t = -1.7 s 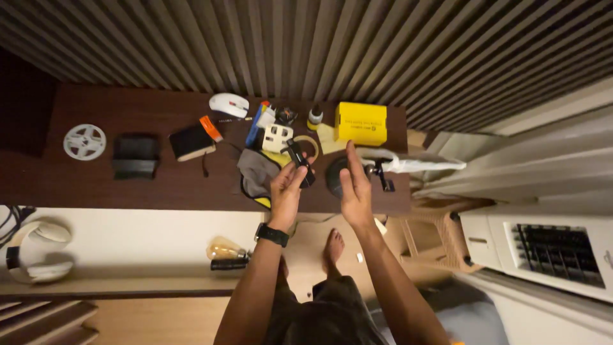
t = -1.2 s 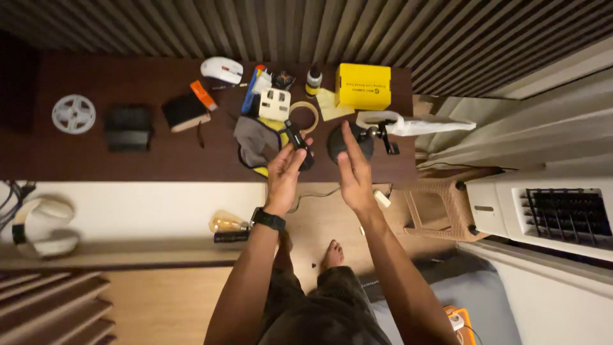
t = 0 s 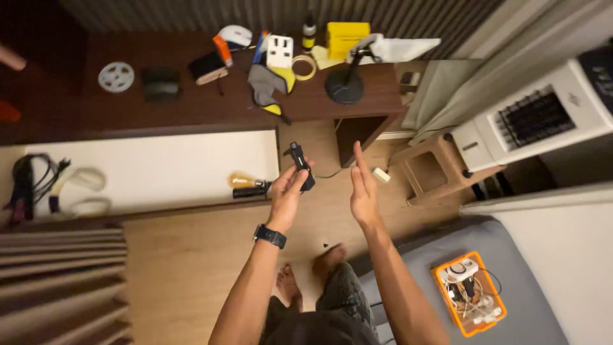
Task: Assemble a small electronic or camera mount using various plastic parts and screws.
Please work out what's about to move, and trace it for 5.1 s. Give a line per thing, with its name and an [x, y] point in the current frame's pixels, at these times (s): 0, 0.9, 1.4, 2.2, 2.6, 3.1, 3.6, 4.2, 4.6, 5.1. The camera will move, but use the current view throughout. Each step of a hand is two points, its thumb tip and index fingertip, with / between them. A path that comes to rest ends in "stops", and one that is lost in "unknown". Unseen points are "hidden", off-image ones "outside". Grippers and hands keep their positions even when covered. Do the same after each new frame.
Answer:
black phone clamp: [301, 166] [359, 236] [364, 236] [353, 221] [350, 226] [351, 221] [346, 234] [367, 229] [373, 234] [379, 226]
small black thumb screw: [326, 245] [326, 245] [326, 245] [326, 245] [340, 238] [358, 230] [358, 254] [391, 237] [400, 236] [393, 230]
left hand: [305, 172]/[305, 158] [362, 245]/[364, 230] [367, 242]/[369, 232] [355, 226]/[355, 221] [352, 230]/[352, 226] [353, 226]/[353, 221] [347, 237]/[349, 233] [364, 231]/[373, 226] [368, 237]/[380, 228] [387, 240]/[389, 224]
right hand: [356, 167]/[358, 146] [409, 257]/[422, 237] [395, 254]/[403, 242] [368, 227]/[376, 222] [361, 234]/[364, 226] [363, 225]/[365, 222] [365, 248]/[368, 245] [400, 247]/[400, 238] [411, 249]/[403, 240] [402, 246]/[401, 236]

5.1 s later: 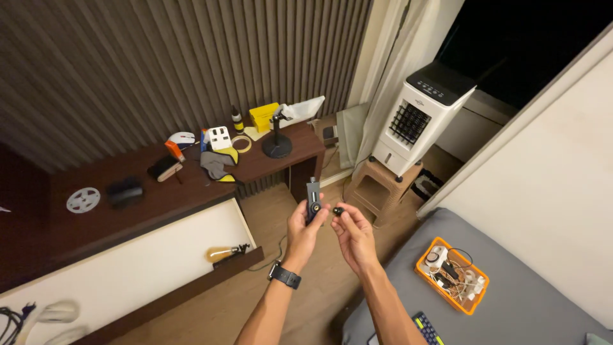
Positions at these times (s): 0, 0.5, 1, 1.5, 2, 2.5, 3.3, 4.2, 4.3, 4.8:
black phone clamp: [313, 201] [292, 172] [296, 141] [299, 132] [283, 120] [287, 114] [324, 134] [306, 136] [306, 137] [305, 129]
small black thumb screw: [337, 211] [311, 184] [313, 153] [315, 141] [310, 125] [319, 120] [334, 116] [329, 122] stops
left hand: [326, 210]/[322, 196] [305, 181]/[302, 169] [307, 149]/[304, 140] [311, 137]/[305, 130] [293, 123]/[288, 118] [281, 116]/[288, 112] [322, 136]/[328, 132] [299, 137]/[301, 139] [297, 136]/[300, 138] [293, 129]/[295, 131]
right hand: [346, 213]/[341, 204] [315, 187]/[313, 178] [315, 157]/[313, 149] [318, 143]/[314, 137] [313, 125]/[310, 121] [324, 119]/[320, 116] [338, 114]/[334, 112] [333, 119]/[329, 117] stops

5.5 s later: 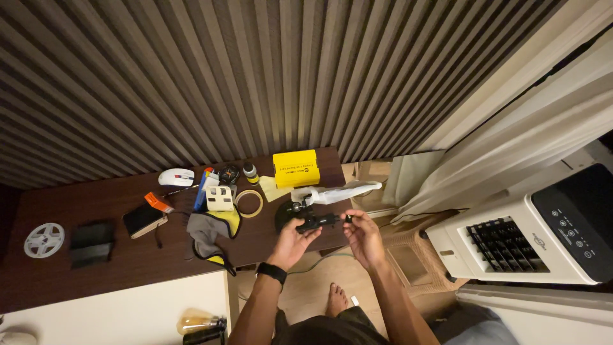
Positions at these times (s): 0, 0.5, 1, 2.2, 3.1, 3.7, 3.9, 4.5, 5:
small black thumb screw: [348, 218] [347, 218] [347, 217] [348, 229] [347, 227] [315, 207] [312, 208] [309, 212] [309, 212]
right hand: [356, 218]/[350, 211] [354, 216]/[349, 209] [355, 216]/[349, 209] [356, 228]/[350, 222] [355, 227]/[349, 220] [319, 209]/[312, 203] [316, 211]/[310, 204] [315, 216]/[307, 208] [312, 217]/[305, 209]

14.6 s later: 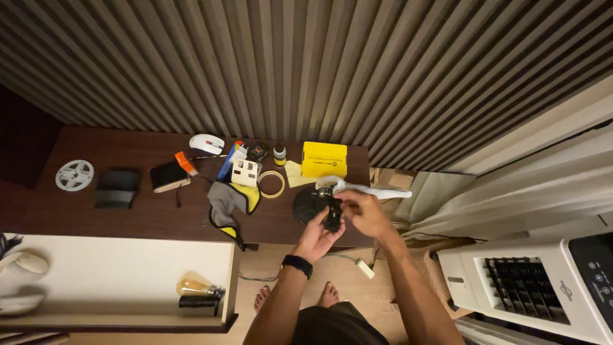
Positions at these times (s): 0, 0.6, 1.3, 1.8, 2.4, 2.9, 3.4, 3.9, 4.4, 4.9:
black phone clamp: [333, 216] [332, 217] [334, 216] [333, 218] [332, 224] [328, 226] [325, 227] [317, 236] [322, 238] [310, 215]
small black thumb screw: [336, 201] [335, 201] [335, 200] [335, 202] [338, 200] [339, 201] [342, 199] [376, 209] [375, 219] [373, 224]
left hand: [326, 207]/[335, 209] [325, 208]/[333, 208] [326, 208]/[333, 209] [325, 210]/[331, 210] [323, 218]/[334, 216] [321, 220]/[327, 217] [316, 223]/[323, 219] [309, 228]/[318, 223] [315, 228]/[324, 226] [302, 213]/[308, 206]
right hand: [342, 205]/[337, 197] [338, 205]/[340, 196] [342, 204]/[336, 195] [338, 207]/[339, 194] [341, 204]/[338, 195] [342, 206]/[339, 195] [343, 204]/[342, 196] [383, 214]/[379, 204] [379, 226]/[382, 216] [374, 231]/[376, 219]

